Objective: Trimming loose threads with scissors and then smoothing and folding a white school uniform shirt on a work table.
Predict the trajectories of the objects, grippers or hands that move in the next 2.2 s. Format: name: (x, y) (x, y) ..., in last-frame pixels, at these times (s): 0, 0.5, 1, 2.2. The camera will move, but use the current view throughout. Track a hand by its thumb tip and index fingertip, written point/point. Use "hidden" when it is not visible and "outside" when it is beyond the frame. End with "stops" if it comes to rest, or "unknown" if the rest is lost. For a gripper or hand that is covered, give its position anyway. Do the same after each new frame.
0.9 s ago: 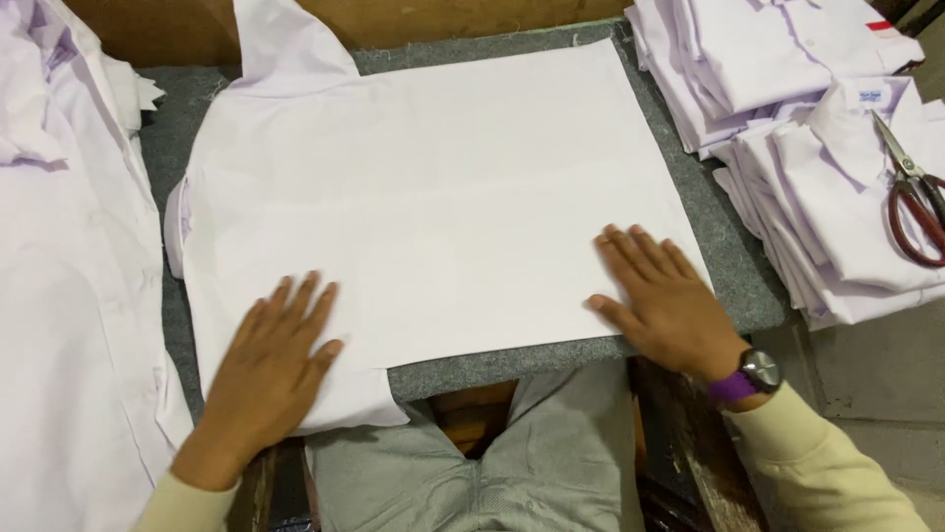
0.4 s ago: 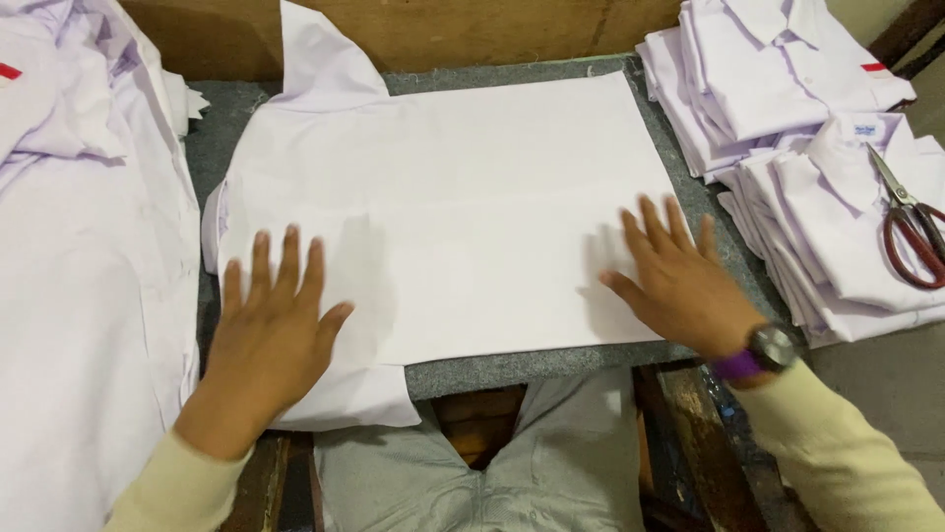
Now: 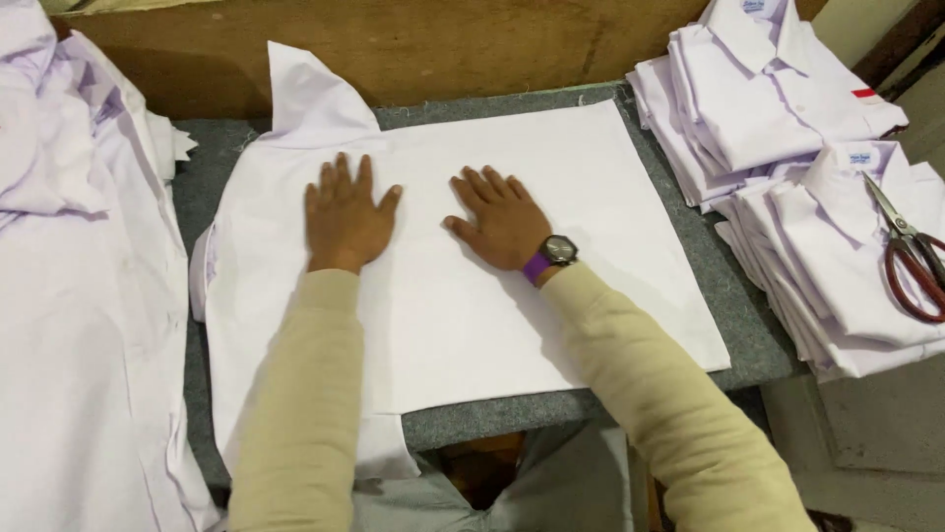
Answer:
left hand: (397, 185)/(363, 162) (311, 161)/(263, 138) (341, 135)/(296, 120) (337, 118)/(330, 97)
right hand: (446, 219)/(455, 181) (563, 164)/(597, 139) (485, 119)/(500, 95) (516, 120)/(512, 121)

